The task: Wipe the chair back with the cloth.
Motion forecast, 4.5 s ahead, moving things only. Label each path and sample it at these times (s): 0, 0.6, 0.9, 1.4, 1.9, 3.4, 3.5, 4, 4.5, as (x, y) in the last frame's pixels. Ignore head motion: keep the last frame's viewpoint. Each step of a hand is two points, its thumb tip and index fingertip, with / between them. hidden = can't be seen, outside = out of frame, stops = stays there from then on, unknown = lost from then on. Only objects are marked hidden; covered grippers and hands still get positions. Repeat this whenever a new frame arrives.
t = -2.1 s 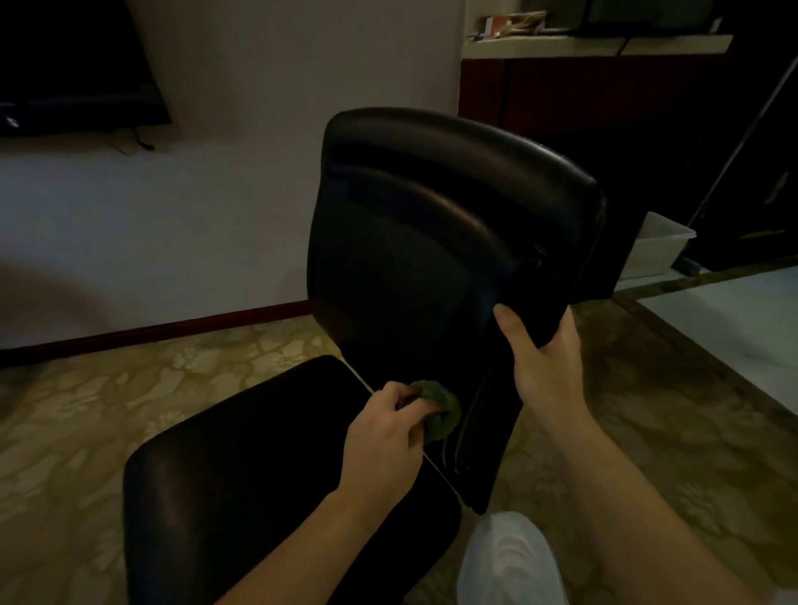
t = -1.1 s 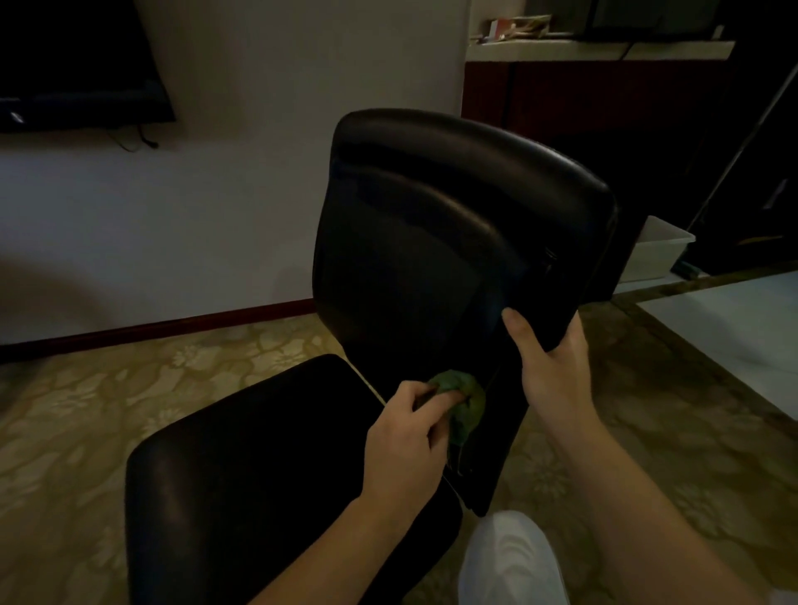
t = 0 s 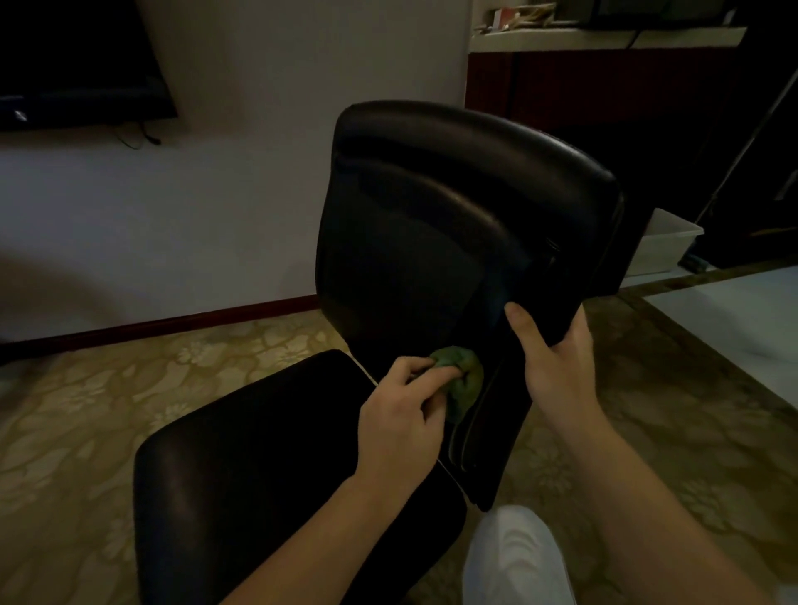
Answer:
green cloth: (460, 377) (453, 377) (450, 416) (466, 380) (440, 391) (457, 423) (450, 431) (442, 437) (456, 428)
left hand: (439, 389)/(456, 370) (432, 389)/(449, 368) (431, 427)/(449, 401) (447, 394)/(459, 367) (421, 404)/(437, 381) (441, 438)/(450, 412) (433, 445)/(440, 419) (426, 449)/(436, 426) (438, 444)/(448, 417)
right hand: (510, 303)/(531, 285) (511, 304)/(531, 284) (510, 305)/(532, 286) (497, 324)/(534, 299) (476, 369)/(527, 334) stops

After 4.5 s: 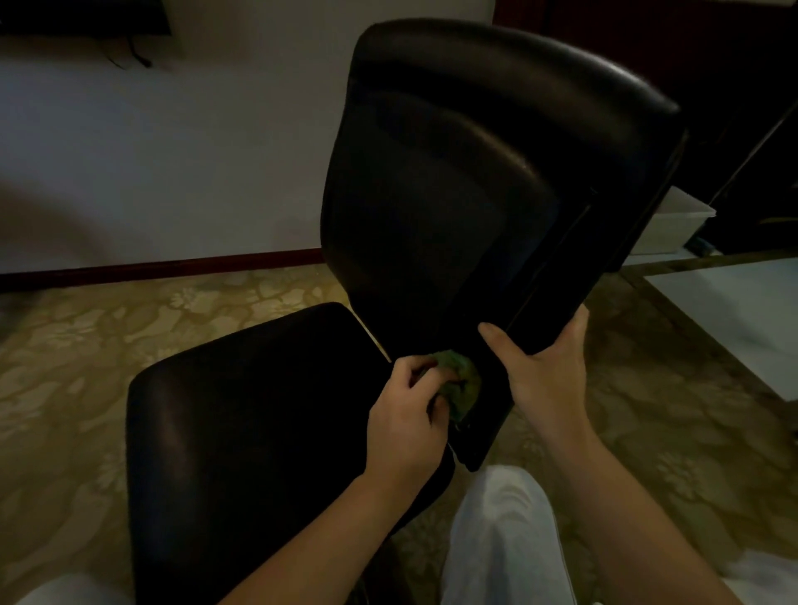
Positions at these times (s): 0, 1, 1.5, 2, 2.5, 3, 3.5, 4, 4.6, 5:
green cloth: (459, 382) (424, 401) (423, 419) (432, 424) (434, 424) (444, 400) (442, 398) (435, 442) (439, 456) (445, 460)
black leather chair: (411, 288) (413, 293) (414, 293) (415, 294) (416, 296) (416, 295) (414, 299) (419, 302) stops
left hand: (439, 396)/(452, 370) (413, 407)/(417, 386) (411, 418)/(415, 406) (416, 425)/(426, 405) (415, 434)/(432, 418) (429, 411)/(440, 393) (429, 407)/(439, 392) (417, 441)/(427, 427) (415, 446)/(426, 442) (419, 449)/(431, 455)

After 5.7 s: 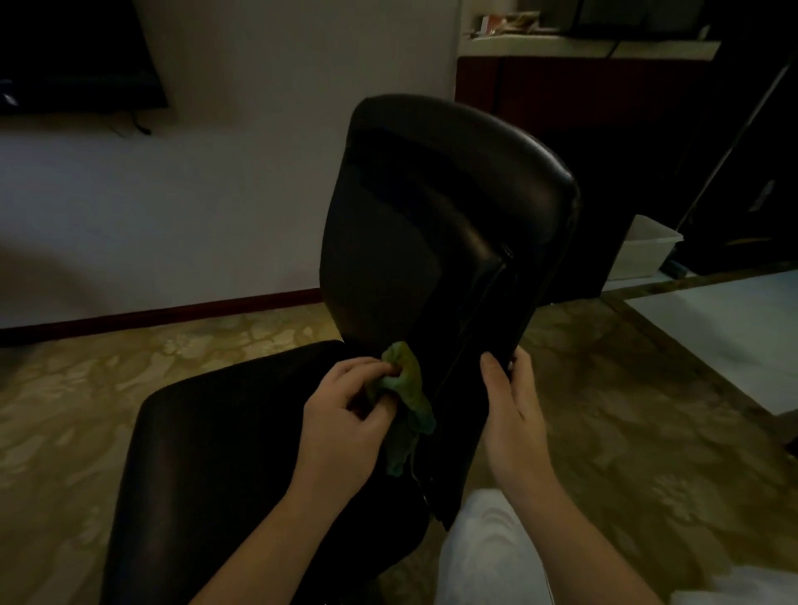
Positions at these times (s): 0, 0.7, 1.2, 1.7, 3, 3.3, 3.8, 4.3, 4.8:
green cloth: (405, 397) (448, 356) (454, 344) (463, 333) (442, 372) (423, 409) (415, 429) (406, 436) (417, 411)
black leather chair: (380, 324) (382, 337) (389, 330) (393, 331) (397, 341) (384, 349) (376, 361) (366, 365) (365, 365)
left hand: (393, 396)/(400, 367) (456, 367)/(440, 325) (473, 368)/(449, 329) (473, 338)/(457, 308) (447, 375)/(435, 341) (424, 407)/(411, 380) (415, 423)/(405, 395) (407, 429)/(395, 402) (416, 405)/(402, 376)
right hand: (486, 355)/(481, 336) (508, 330)/(491, 305) (507, 331)/(493, 305) (507, 332)/(494, 302) (473, 317)/(493, 292) (463, 317)/(480, 286) (457, 333)/(479, 293) (439, 343)/(478, 298) (436, 355)/(479, 312)

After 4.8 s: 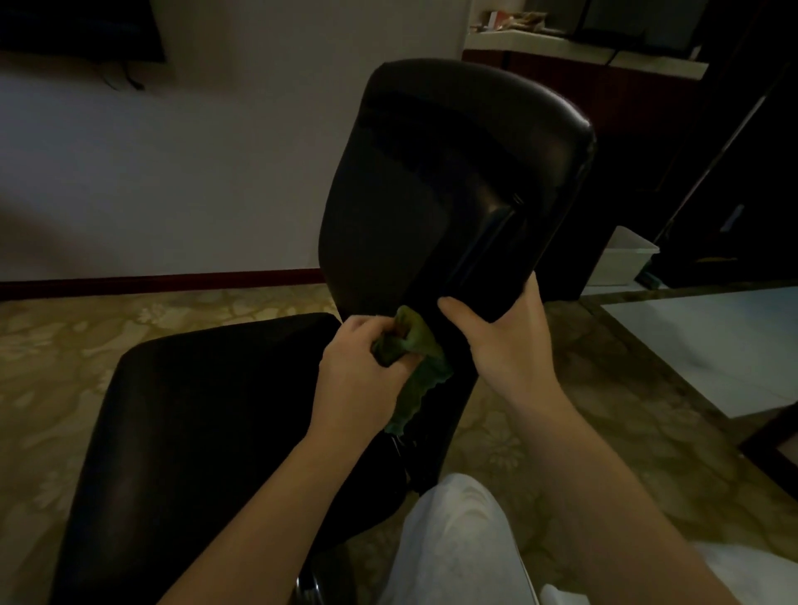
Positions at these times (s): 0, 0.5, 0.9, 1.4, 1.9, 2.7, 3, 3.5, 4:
green cloth: (416, 355) (421, 351) (401, 398) (399, 416) (412, 372) (393, 424) (411, 385) (402, 399) (388, 432)
left hand: (417, 349)/(404, 321) (423, 347)/(409, 325) (401, 397)/(386, 388) (400, 414)/(385, 404) (408, 368)/(392, 363) (394, 418)/(375, 414) (410, 379)/(392, 376) (403, 395)/(383, 393) (387, 426)/(370, 430)
right hand: (442, 296)/(486, 259) (442, 299)/(487, 265) (443, 301)/(487, 267) (444, 299)/(489, 262) (447, 298)/(492, 262) (443, 322)/(489, 282) (427, 345)/(477, 305) (427, 367)/(471, 331) (428, 369)/(469, 334)

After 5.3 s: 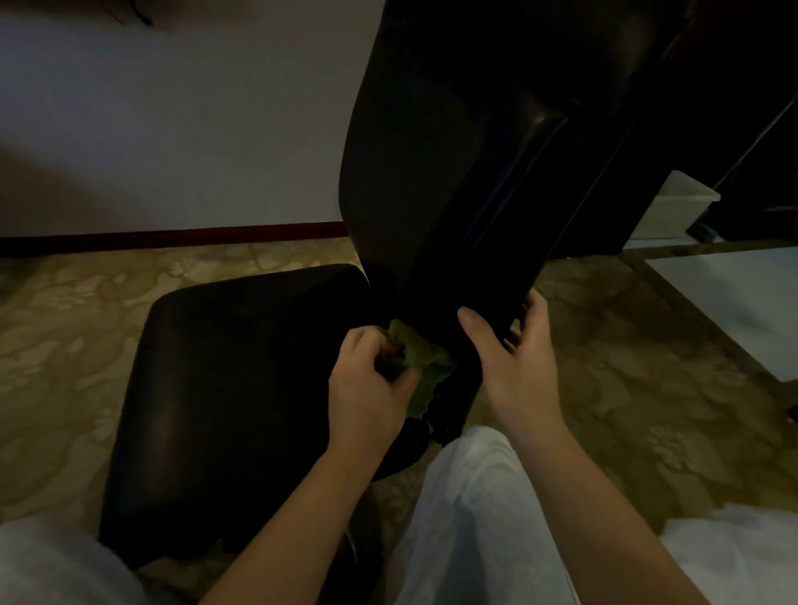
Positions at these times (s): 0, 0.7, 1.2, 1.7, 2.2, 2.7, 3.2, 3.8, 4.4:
green cloth: (419, 359) (421, 384) (422, 393) (424, 402) (433, 410) (433, 407) (434, 377) (495, 311) (504, 280)
black leather chair: (401, 256) (399, 259) (400, 265) (402, 264) (400, 263) (397, 265) (398, 253) (394, 246) (401, 239)
left hand: (416, 367)/(398, 361) (421, 382)/(404, 370) (418, 394)/(406, 387) (423, 400)/(411, 400) (431, 400)/(417, 405) (428, 398)/(414, 401) (427, 384)/(420, 359) (484, 328)/(479, 310) (490, 288)/(484, 283)
right hand: (466, 307)/(509, 271) (468, 303)/(507, 270) (471, 302)/(507, 270) (512, 294)/(504, 274) (518, 291)/(499, 276) (513, 295)/(500, 273) (538, 296)/(510, 278) (541, 295)/(507, 281) (550, 291)/(508, 279)

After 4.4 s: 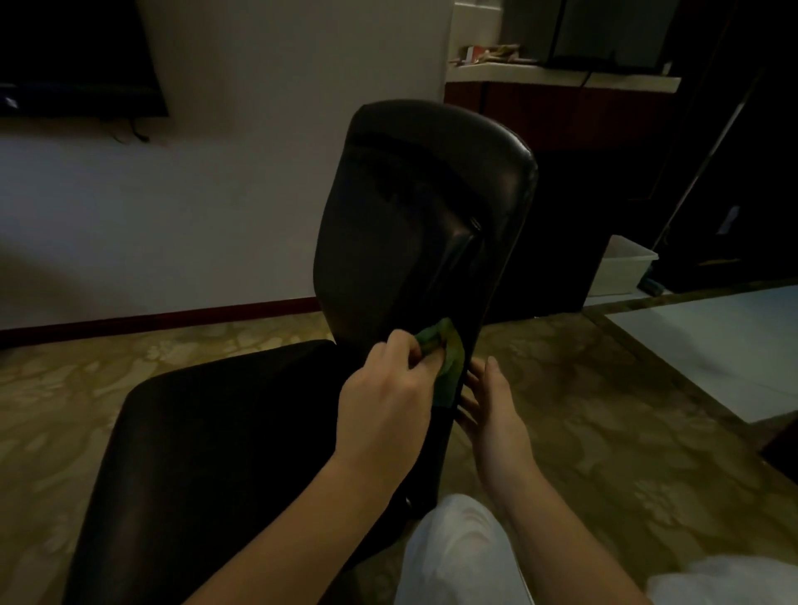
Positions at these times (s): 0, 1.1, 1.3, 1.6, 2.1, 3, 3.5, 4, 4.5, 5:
green cloth: (445, 357) (448, 355) (431, 409) (447, 365) (441, 404) (442, 389) (422, 456) (420, 458) (430, 427) (413, 439)
left hand: (433, 365)/(430, 360) (438, 362)/(436, 347) (421, 430)/(421, 411) (434, 359)/(430, 330) (431, 399)/(432, 377) (431, 395)/(427, 369) (413, 474)/(417, 450) (416, 479)/(417, 458) (423, 439)/(426, 419) (401, 451)/(401, 425)

